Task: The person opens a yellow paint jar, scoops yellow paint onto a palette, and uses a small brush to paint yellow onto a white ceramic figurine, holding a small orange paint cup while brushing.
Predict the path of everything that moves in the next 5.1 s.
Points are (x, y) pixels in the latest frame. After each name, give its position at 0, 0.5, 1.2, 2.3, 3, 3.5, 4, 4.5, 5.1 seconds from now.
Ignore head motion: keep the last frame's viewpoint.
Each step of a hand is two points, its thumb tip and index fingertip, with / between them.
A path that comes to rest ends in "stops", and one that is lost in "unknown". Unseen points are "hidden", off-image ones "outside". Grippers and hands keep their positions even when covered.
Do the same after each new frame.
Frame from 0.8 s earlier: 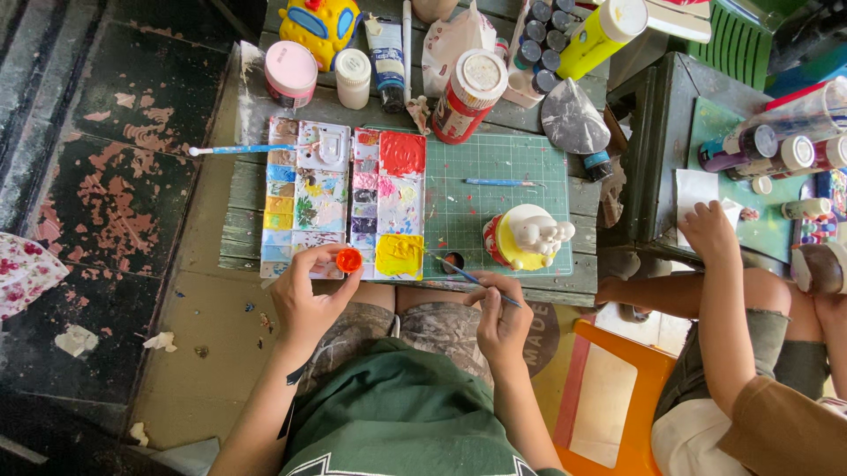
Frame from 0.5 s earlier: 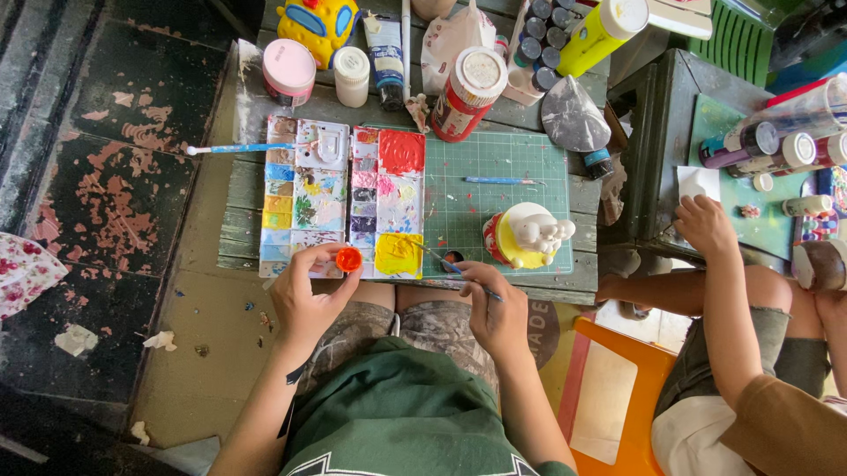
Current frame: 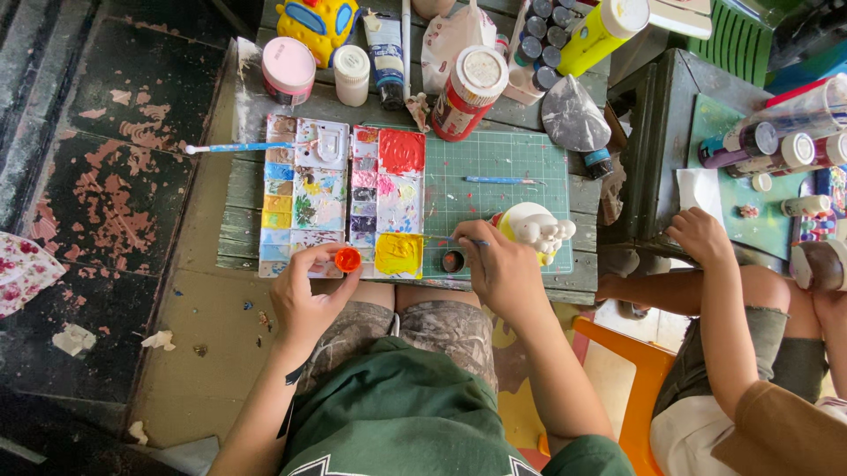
small orange paint cup: (348, 260) (346, 260) (348, 259) (348, 259) (349, 259) (349, 259) (347, 259) (342, 261) (312, 260)
thin blue paintbrush with yellow tip: (457, 239) (454, 239) (455, 253) (457, 271) (454, 275) (451, 280) (450, 285) (456, 282) (603, 304)
left hand: (359, 266)/(330, 247) (359, 267)/(327, 250) (358, 266)/(328, 251) (359, 267)/(329, 251) (358, 266)/(332, 249) (358, 266)/(331, 249) (358, 267)/(331, 250) (355, 269)/(326, 253) (332, 265)/(294, 255)
right hand: (463, 241)/(462, 235) (462, 235)/(462, 232) (467, 245)/(463, 244) (484, 281)/(477, 275) (484, 292)/(477, 288) (481, 288)/(475, 284) (471, 296)/(468, 296) (477, 293)/(475, 291) (630, 313)/(633, 298)

